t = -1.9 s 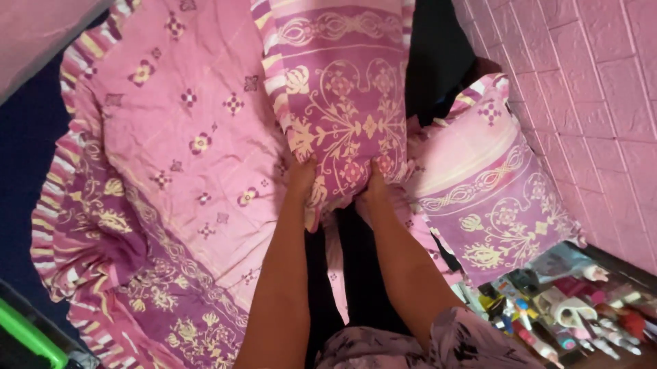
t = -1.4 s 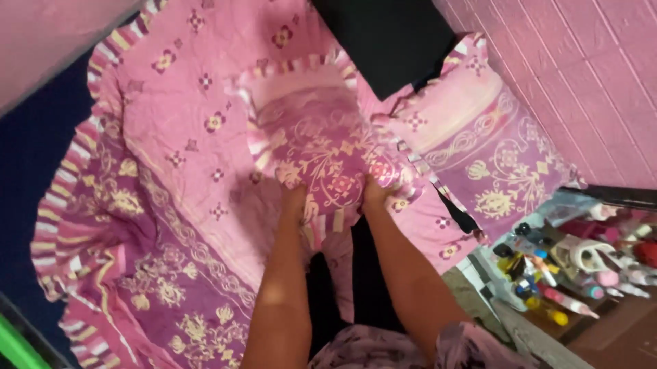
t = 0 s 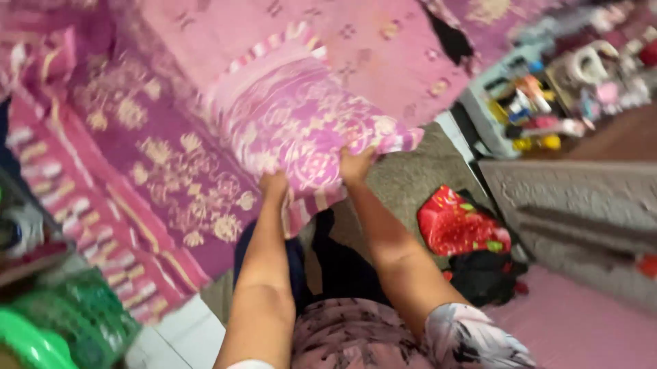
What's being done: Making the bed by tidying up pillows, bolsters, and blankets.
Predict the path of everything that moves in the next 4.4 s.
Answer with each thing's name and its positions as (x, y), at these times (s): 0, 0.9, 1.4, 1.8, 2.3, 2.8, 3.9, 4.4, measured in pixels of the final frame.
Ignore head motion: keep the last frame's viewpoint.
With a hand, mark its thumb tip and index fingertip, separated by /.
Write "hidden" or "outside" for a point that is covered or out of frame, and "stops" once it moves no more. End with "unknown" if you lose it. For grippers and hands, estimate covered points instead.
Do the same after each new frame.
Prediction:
pink and purple floral ruffled pillow: (298, 128) (391, 251) (428, 325) (453, 348) (455, 363) outside hidden hidden
left hand: (281, 169)/(273, 175) (352, 260)/(339, 257) (393, 320)/(381, 316) (427, 341)/(420, 328) (443, 332)/(437, 317) (384, 269)/(371, 255) (307, 112)/(294, 107) (385, 23)/(373, 20)
right hand: (344, 146)/(374, 144) (423, 283)/(452, 281) (450, 346)/(468, 344) outside (471, 366)/(476, 362) (445, 298)/(441, 288) (393, 101)/(392, 95) (464, 17)/(451, 31)

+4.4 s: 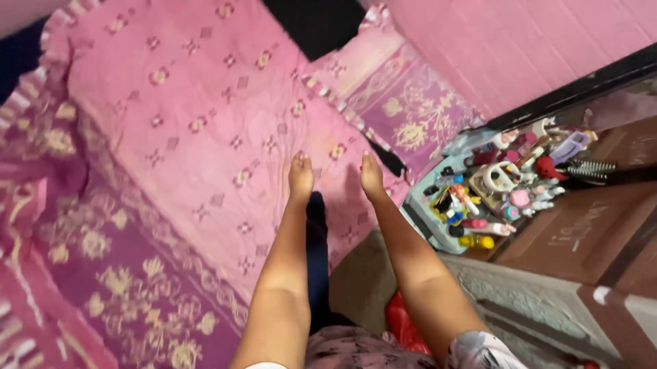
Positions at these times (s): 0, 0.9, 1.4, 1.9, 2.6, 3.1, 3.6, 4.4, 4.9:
pink and lilac floral ruffled pillow: (395, 97) (395, 97) (377, 96) (378, 98) (328, 61) (339, 70) (354, 133) (357, 276) outside
left hand: (306, 156)/(299, 151) (347, 104)/(341, 112) (356, 103)/(337, 116) (354, 102)/(341, 118) (293, 113)/(283, 124) (288, 84)/(277, 102) (295, 124)/(288, 130) (299, 244)/(299, 247) (367, 328)/(359, 325)
right hand: (365, 151)/(361, 157) (398, 83)/(397, 88) (400, 68)/(401, 69) unknown

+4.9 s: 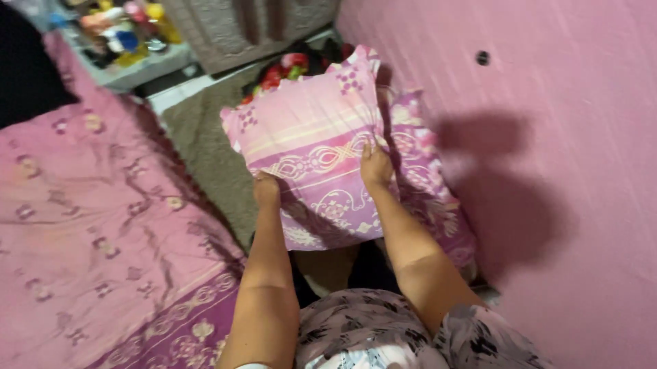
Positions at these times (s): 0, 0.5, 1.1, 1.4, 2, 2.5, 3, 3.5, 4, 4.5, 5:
pink and lilac floral ruffled pillow: (316, 159) (414, 170) (426, 178) (419, 174) (419, 174) (419, 174) hidden hidden hidden hidden hidden
left hand: (261, 171)/(263, 176) (382, 208)/(379, 205) (396, 176)/(381, 171) (357, 177)/(343, 171) (221, 265)/(211, 268) (129, 304)/(124, 305) outside outside outside outside outside
right hand: (366, 142)/(372, 140) (451, 159)/(461, 161) (431, 176)/(444, 158) (385, 163)/(391, 149) (246, 223)/(248, 212) (139, 245)/(143, 237) (12, 182)/(25, 178) outside unknown

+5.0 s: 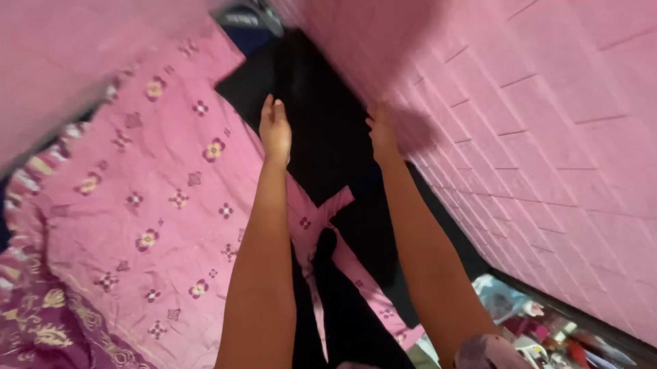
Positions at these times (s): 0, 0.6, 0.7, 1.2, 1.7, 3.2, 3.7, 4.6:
black pillow: (308, 113) (315, 153) (315, 156) (306, 134) (313, 113) outside outside outside
left hand: (278, 101)/(271, 94) (302, 164)/(281, 173) (304, 165)/(283, 172) (291, 159)/(292, 181) (289, 108)/(285, 113) outside outside outside
right hand: (383, 101)/(377, 101) (337, 174)/(350, 188) (335, 176)/(344, 189) (324, 163)/(335, 167) (378, 131)/(372, 144) outside/(239, 362) outside outside

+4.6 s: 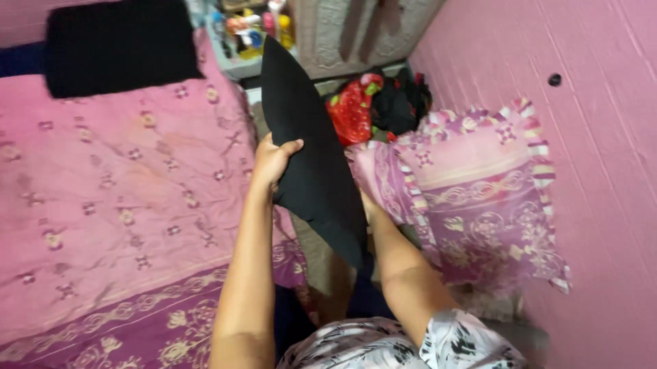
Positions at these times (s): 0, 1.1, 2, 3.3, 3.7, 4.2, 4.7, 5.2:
black pillow: (313, 159) (378, 233) (462, 256) (377, 265) hidden hidden hidden hidden
left hand: (297, 143)/(293, 132) (372, 224)/(366, 227) (450, 237)/(430, 231) (165, 226)/(154, 230) (87, 170)/(73, 176) (61, 76)/(50, 86) (51, 32)/(50, 45) (92, 51)/(95, 65)
right hand: (350, 171)/(332, 186) (397, 259)/(394, 229) (475, 241)/(483, 223) (231, 165)/(223, 159) (160, 84)/(152, 81) outside outside (125, 11)/(131, 23)

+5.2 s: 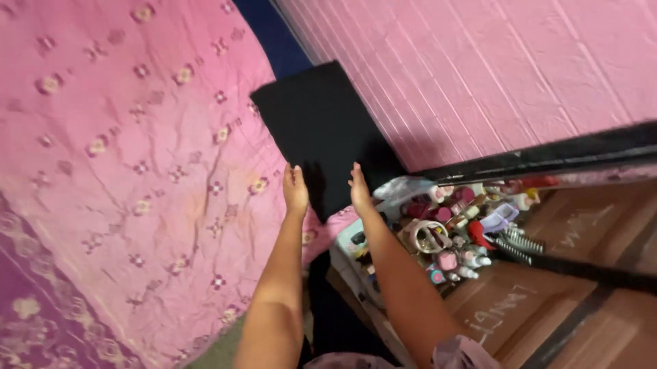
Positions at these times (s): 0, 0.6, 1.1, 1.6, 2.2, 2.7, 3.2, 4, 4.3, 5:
black pillow: (326, 135) (326, 135) (327, 136) (340, 123) (252, 220) outside outside outside outside outside
left hand: (298, 169)/(290, 164) (310, 177)/(304, 178) (316, 170)/(300, 174) (327, 92)/(298, 100) (216, 204)/(191, 212) outside outside outside outside outside
right hand: (360, 168)/(356, 163) (343, 197)/(348, 213) (324, 177)/(328, 182) (347, 130)/(372, 115) (239, 202)/(247, 211) (144, 361)/(173, 356) outside outside outside outside

